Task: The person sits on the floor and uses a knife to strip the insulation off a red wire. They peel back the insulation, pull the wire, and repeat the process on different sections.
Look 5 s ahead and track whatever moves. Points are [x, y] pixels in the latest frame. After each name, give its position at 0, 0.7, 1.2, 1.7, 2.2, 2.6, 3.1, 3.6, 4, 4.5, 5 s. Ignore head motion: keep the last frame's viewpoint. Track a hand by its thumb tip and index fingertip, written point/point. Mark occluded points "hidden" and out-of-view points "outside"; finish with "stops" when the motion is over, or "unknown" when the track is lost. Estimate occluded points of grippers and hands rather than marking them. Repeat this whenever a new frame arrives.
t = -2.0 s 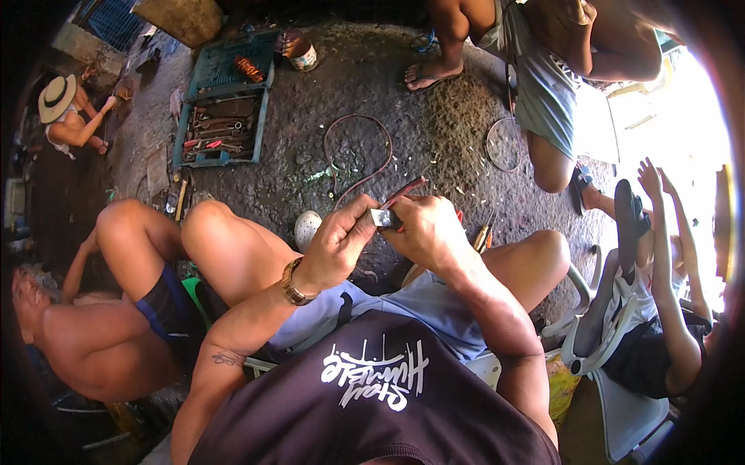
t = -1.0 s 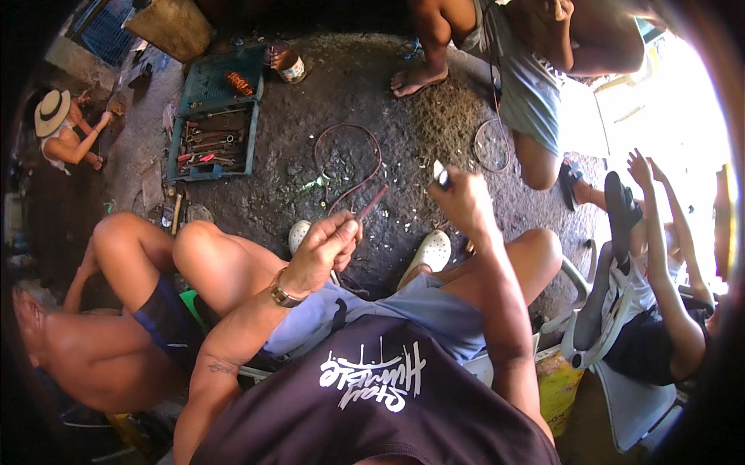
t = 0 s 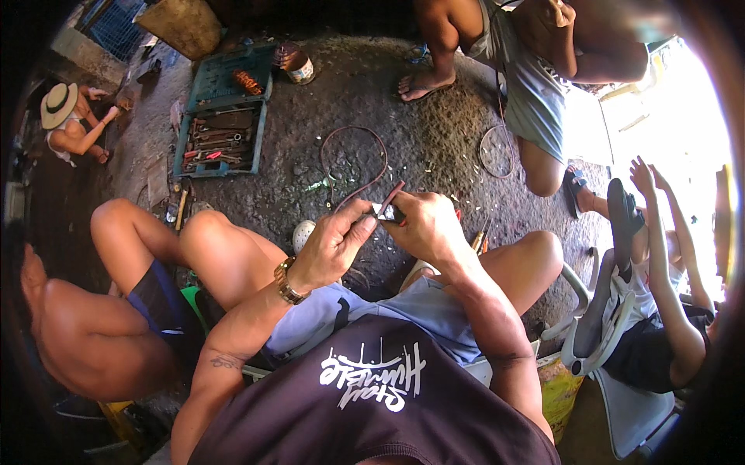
red insulated wire: [362, 188] [360, 185] [360, 187] [360, 188] [361, 185] [363, 183] [366, 185] [367, 183] [389, 176] [389, 174] [382, 181]
red and black utility knife: [392, 214] [411, 216] [385, 228] [397, 200] [383, 233] [386, 230] [443, 171] [439, 195] [425, 195] [391, 196] [438, 170]
left hand: [372, 221]/[377, 214] [364, 219]/[373, 233] [372, 225]/[380, 229] [371, 235]/[371, 245] [364, 226]/[368, 241] [373, 235]/[372, 244] [398, 271]/[396, 279] [382, 235]/[383, 250] [380, 190]/[385, 193] [377, 200]/[387, 187] [373, 203]/[385, 195]
right hand: [390, 223]/[395, 209] [403, 225]/[413, 217] [387, 236]/[393, 224] [403, 210]/[412, 203] [381, 243]/[385, 229] [392, 241]/[394, 225] [434, 177]/[444, 178] [403, 196]/[405, 212] [402, 190]/[420, 202] [385, 204]/[398, 199] [433, 179]/[443, 180]

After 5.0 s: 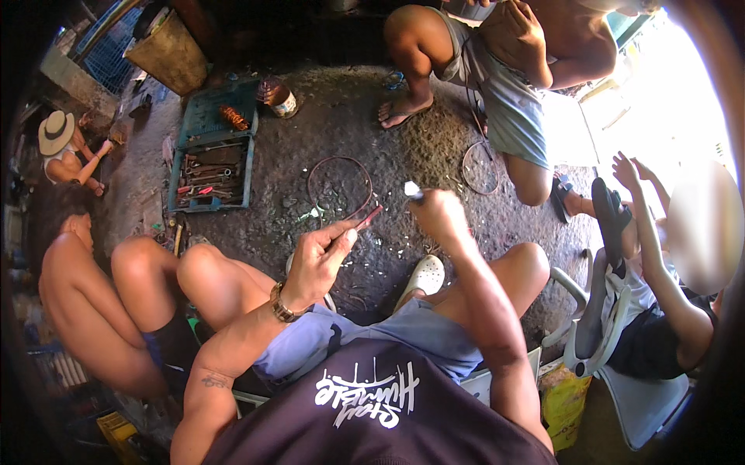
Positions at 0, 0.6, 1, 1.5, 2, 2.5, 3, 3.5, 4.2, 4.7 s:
red insulated wire: [360, 210] [343, 216] [317, 219] [319, 211] [320, 202] [329, 213] [325, 196] [323, 198] [295, 230] [278, 220]
red and black utility knife: [417, 194] [398, 254] [443, 214] [399, 203] [374, 184] [343, 172] [357, 173] [350, 172] [422, 151] [442, 186]
left hand: [352, 231]/[364, 223] [306, 193]/[318, 196] [285, 132]/[300, 131] [293, 156]/[306, 153] [312, 160]/[328, 154] [317, 172]/[328, 167] [325, 167]/[336, 163] [321, 171]/[334, 165] [355, 172]/[363, 170] [383, 203]/[390, 207]
right hand: [412, 204]/[423, 203] [388, 269]/[405, 254] [417, 212]/[434, 225] [367, 197]/[392, 212] [349, 187]/[372, 191] [340, 182]/[353, 173] [349, 179]/[359, 175] [344, 178]/[354, 173] [417, 150]/[416, 150] [446, 161]/[432, 174]

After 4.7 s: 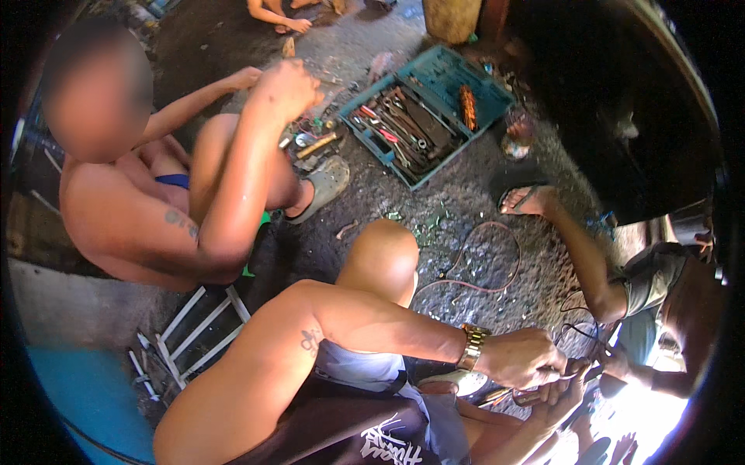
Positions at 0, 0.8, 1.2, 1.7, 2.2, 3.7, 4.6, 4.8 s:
red insulated wire: [470, 285] [478, 254] [471, 235] [466, 218] [470, 216] [538, 295] [546, 327] [552, 328]
red and black utility knife: [570, 378] [478, 355] [483, 350] [483, 351] [483, 351] [538, 376] [527, 330] [533, 331]
left hand: [553, 379]/[549, 378] [532, 364]/[525, 358] [475, 321]/[467, 317] [405, 268]/[398, 269] [395, 267]/[391, 270] [535, 305]/[537, 309] [528, 332]/[523, 338] [533, 339]/[533, 338]
right hand: [589, 367]/[576, 365] [466, 352]/[471, 356] [473, 347]/[477, 351] [474, 350]/[476, 354] [473, 350]/[478, 352] [532, 364]/[534, 374] [523, 335]/[536, 334] [525, 339]/[538, 340]

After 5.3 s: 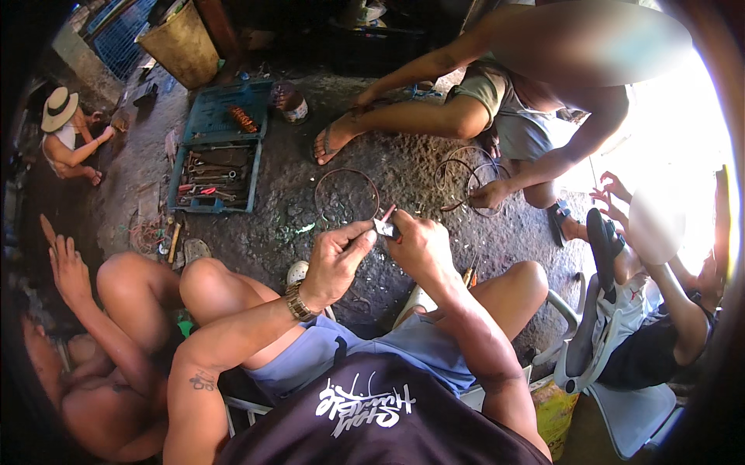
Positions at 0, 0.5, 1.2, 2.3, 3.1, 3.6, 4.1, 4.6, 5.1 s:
red insulated wire: [377, 209] [348, 229] [369, 220] [357, 193] [363, 196] [362, 189] [375, 203] [381, 207] [377, 212]
red and black utility knife: [390, 231] [444, 229] [425, 227] [389, 203] [408, 198] [382, 212] [394, 222] [396, 227] [433, 225]
left hand: [372, 237]/[381, 233] [383, 271]/[390, 267] [357, 212]/[366, 222] [355, 199]/[366, 192] [362, 204]/[370, 198] [361, 211]/[369, 207] [369, 227]/[378, 219] [375, 235]/[383, 226] [367, 228]/[379, 227]
right hand: [392, 236]/[398, 229] [436, 234]/[443, 235] [413, 230]/[424, 235] [381, 214]/[393, 204] [389, 209]/[400, 202] [374, 221]/[382, 210] [388, 231]/[391, 217] [392, 234]/[396, 225] [424, 234]/[430, 231]

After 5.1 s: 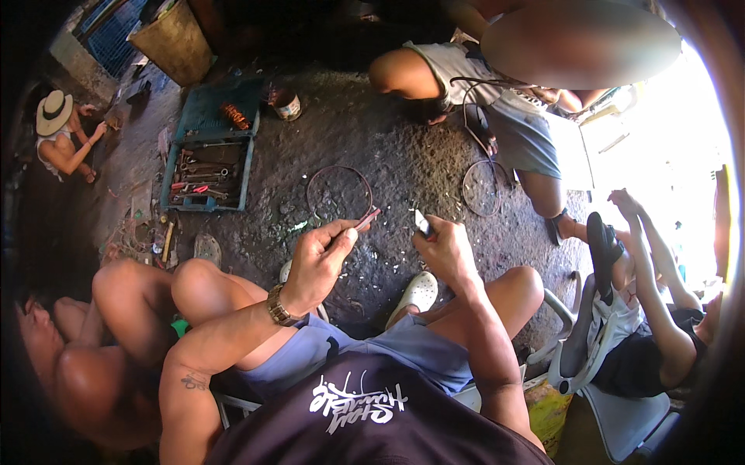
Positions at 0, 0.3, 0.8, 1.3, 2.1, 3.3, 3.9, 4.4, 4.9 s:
red insulated wire: [365, 216] [365, 217] [364, 221] [350, 227] [362, 221] [364, 227] stops
red and black utility knife: [425, 227] [377, 242] [385, 246] [469, 210] [388, 250] [386, 241] [386, 247] [415, 232] [420, 226]
left hand: [355, 233]/[368, 231] [358, 235]/[368, 242] [366, 245]/[370, 250] [367, 258]/[368, 273] [366, 243]/[372, 241] [362, 249]/[371, 243] [365, 255]/[374, 249] [353, 248]/[362, 251] [359, 252]/[368, 256]
right hand: [416, 237]/[422, 233] [374, 248]/[381, 237] [385, 251]/[390, 240] [454, 214]/[460, 215] [380, 255]/[393, 246] [380, 246]/[390, 238] [381, 255]/[387, 243] [408, 243]/[413, 241] [403, 229]/[407, 235]

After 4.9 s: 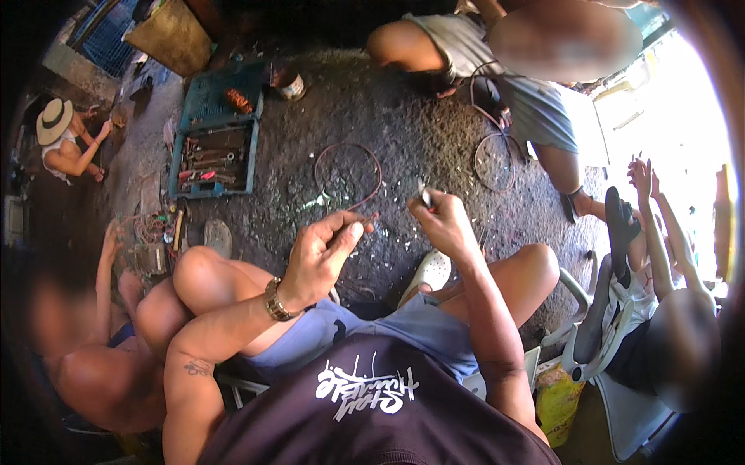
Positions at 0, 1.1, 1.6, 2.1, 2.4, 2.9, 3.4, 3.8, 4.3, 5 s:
red insulated wire: [362, 202] [375, 203] [375, 195] [372, 201] [372, 210] [366, 183] [371, 202] [376, 204] [389, 198] [373, 223]
red and black utility knife: [427, 200] [410, 261] [416, 251] [416, 237] [419, 244] [458, 236] [396, 226] [411, 220] [442, 207] [403, 235]
left hand: [361, 229]/[371, 233] [371, 240]/[373, 229] [377, 220]/[376, 204] [366, 220]/[363, 215] [331, 189]/[340, 190] [266, 149]/[279, 149] [304, 160]/[320, 154] [384, 232]/[372, 183] [365, 208]/[355, 222] [358, 202]/[363, 224]
right hand: [409, 203]/[414, 210] [401, 228]/[384, 235] [408, 209]/[395, 219] [393, 215]/[386, 220] [415, 210]/[403, 213] [471, 198]/[457, 197] [396, 191]/[380, 187] [397, 184]/[394, 201] [452, 165]/[447, 177] [414, 181]/[391, 186]

